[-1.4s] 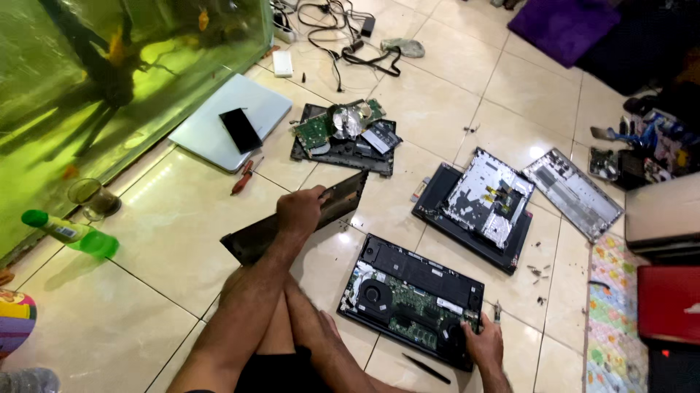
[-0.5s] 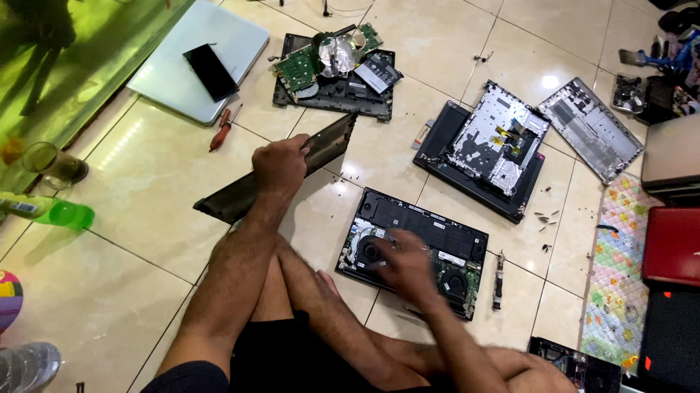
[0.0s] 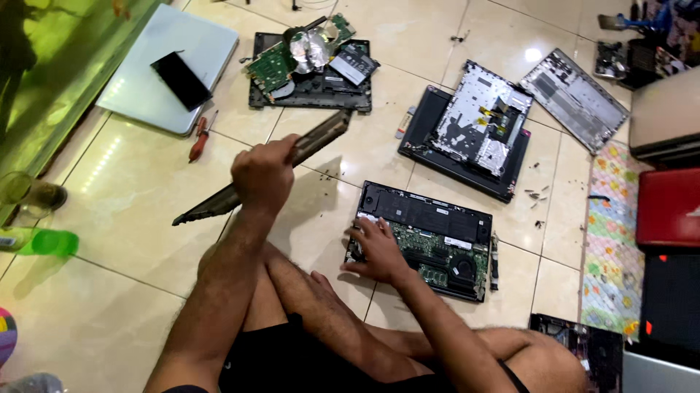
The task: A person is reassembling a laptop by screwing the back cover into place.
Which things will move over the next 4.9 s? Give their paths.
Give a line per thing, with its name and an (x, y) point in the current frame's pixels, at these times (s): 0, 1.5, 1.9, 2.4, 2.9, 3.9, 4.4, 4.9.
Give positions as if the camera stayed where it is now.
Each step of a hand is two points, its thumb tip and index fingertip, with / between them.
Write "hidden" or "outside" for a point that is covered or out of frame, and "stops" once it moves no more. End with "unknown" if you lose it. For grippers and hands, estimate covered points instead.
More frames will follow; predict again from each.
dark blue laptop back cover: (265, 168) (422, 234) (421, 236) (422, 236) (421, 238) (417, 240) (417, 231) (421, 227)
left hand: (292, 150)/(294, 136) (353, 230)/(352, 220) (353, 232)/(352, 221) (353, 233)/(351, 222) (353, 234)/(350, 224) (345, 273)/(340, 243) (353, 271)/(343, 244) (350, 269)/(339, 241)
right hand: (344, 274)/(348, 237) (475, 270)/(488, 254) (477, 272)/(488, 257) (478, 273)/(489, 257) (476, 274)/(489, 258) (470, 274)/(476, 284) (469, 247)/(483, 256) (477, 233)/(487, 253)

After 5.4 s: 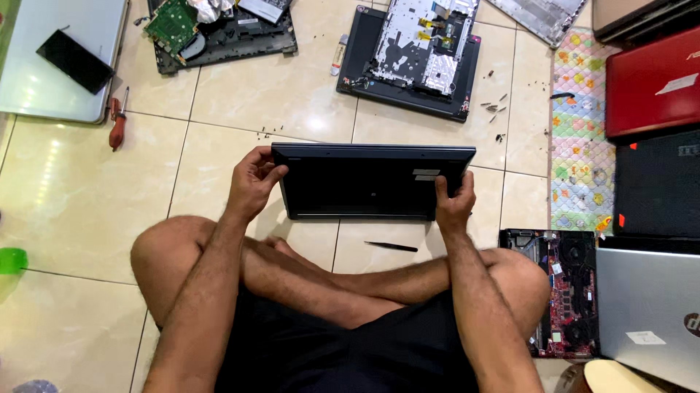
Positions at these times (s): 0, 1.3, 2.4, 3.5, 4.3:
dark blue laptop back cover: (372, 186) (352, 190) (360, 185) (334, 171) (326, 173)
dark laptop body: (372, 178) (363, 184) (360, 176) (332, 161) (324, 163)
left hand: (287, 166)/(282, 152) (289, 177)/(292, 164) (409, 182)/(407, 166) (293, 144)/(294, 135) (267, 149)/(265, 132)
right hand: (442, 173)/(450, 182) (344, 184)/(348, 164) (453, 181)/(462, 168) (347, 149)/(350, 115) (381, 144)/(387, 123)

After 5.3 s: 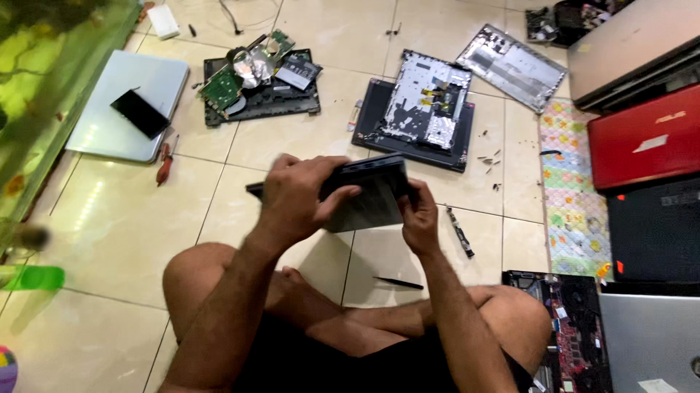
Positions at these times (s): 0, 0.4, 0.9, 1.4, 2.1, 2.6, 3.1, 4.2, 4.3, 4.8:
dark blue laptop back cover: (355, 199) (362, 212) (361, 207) (365, 212) (374, 207) (381, 199) (386, 194) (368, 183) (365, 183) (363, 188)
dark laptop body: (352, 190) (362, 202) (363, 202) (369, 205) (375, 199) (379, 192) (383, 187) (371, 175) (367, 175) (363, 181)
left hand: (357, 193)/(349, 163) (350, 201)/(346, 182) (302, 207)/(306, 194) (301, 216)/(299, 204) (353, 200)/(353, 185) (373, 200)/(371, 180) (385, 190)/(380, 176) (347, 153)/(347, 140) (334, 151)/(335, 139) (309, 156)/(310, 145)
right hand: (403, 194)/(401, 185) (389, 202)/(388, 189) (327, 209)/(329, 191) (366, 202)/(366, 185) (402, 194)/(405, 175) (437, 180)/(443, 166) (467, 162)/(456, 152) (401, 169)/(413, 141) (424, 163)/(445, 132) (425, 166)/(434, 147)

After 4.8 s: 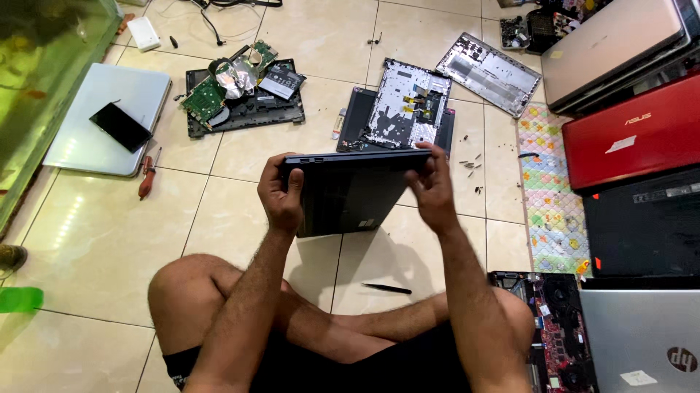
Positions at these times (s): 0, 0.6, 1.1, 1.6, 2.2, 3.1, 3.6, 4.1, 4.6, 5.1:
dark blue laptop back cover: (350, 195) (317, 175) (322, 194) (360, 216) (365, 215) stops
dark laptop body: (350, 189) (317, 175) (322, 194) (360, 217) (365, 216) stops
left hand: (295, 166)/(296, 156) (250, 165)/(254, 163) (252, 195)/(252, 194) (289, 235)/(286, 231) (309, 236)/(290, 230) (271, 209)/(272, 205) (276, 191)/(273, 185) (275, 191)/(272, 189) (274, 189)/(271, 189) (255, 180)/(253, 182)
right hand: (410, 173)/(418, 154) (376, 195)/(380, 182) (354, 270)/(373, 216) (397, 271)/(395, 222) (393, 269)/(394, 227) (441, 245)/(454, 230) (448, 244)/(456, 239) (448, 241)/(459, 236) stops

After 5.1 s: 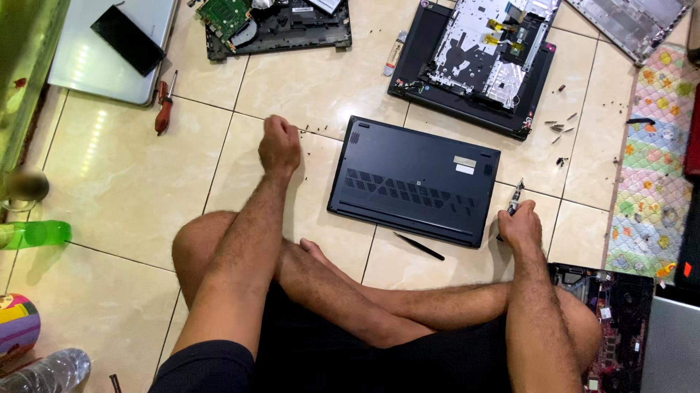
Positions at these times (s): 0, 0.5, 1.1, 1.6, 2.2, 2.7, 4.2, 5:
silver and black precision screwdriver: (512, 207) (513, 207) (512, 192) (527, 248) (542, 266) (529, 259) (504, 255) (502, 253)
left hand: (286, 123)/(283, 126) (310, 130)/(304, 128) (344, 128)/(340, 134) (470, 229)/(474, 214) (475, 242)/(480, 241) (471, 247)/(478, 246) (418, 215)/(427, 208) (385, 205)/(388, 197)
right hand: (503, 214)/(518, 211) (504, 213)/(518, 210) (514, 199)/(512, 189) (528, 246)/(532, 239) (533, 256)/(534, 259) (515, 257)/(520, 252) (500, 246)/(506, 244) (499, 250)/(515, 254)

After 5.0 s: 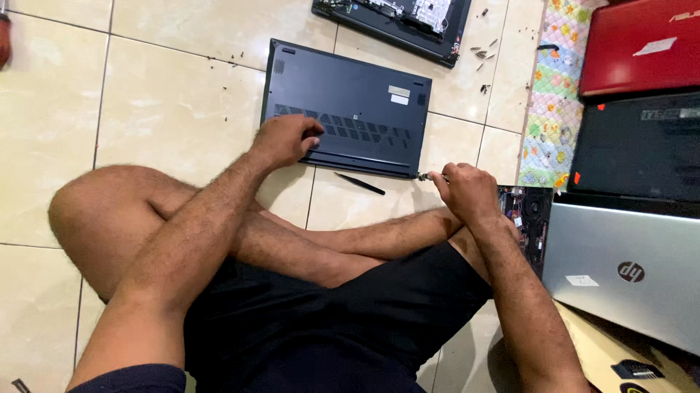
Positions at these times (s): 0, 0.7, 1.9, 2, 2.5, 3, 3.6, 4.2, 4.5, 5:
silver and black precision screwdriver: (435, 177) (453, 170) (463, 172) (463, 169) (462, 166) (449, 164) (437, 146) (452, 142) stops
left hand: (318, 141)/(320, 133) (321, 139)/(324, 132) (424, 172)/(413, 171) (421, 171)/(413, 170) (409, 171)/(413, 170) (415, 148)/(414, 136) (365, 112)/(364, 110) (364, 125)/(360, 122) (369, 126)/(369, 127) (422, 88)/(422, 87)
right hand: (432, 176)/(446, 179) (454, 176)/(455, 169) (462, 170)/(464, 167) (465, 168)/(467, 165) (466, 165)/(468, 161) (457, 162)/(455, 158) (440, 158)/(436, 149) (486, 89)/(486, 82) (476, 71)/(486, 66) (474, 74)/(473, 74)

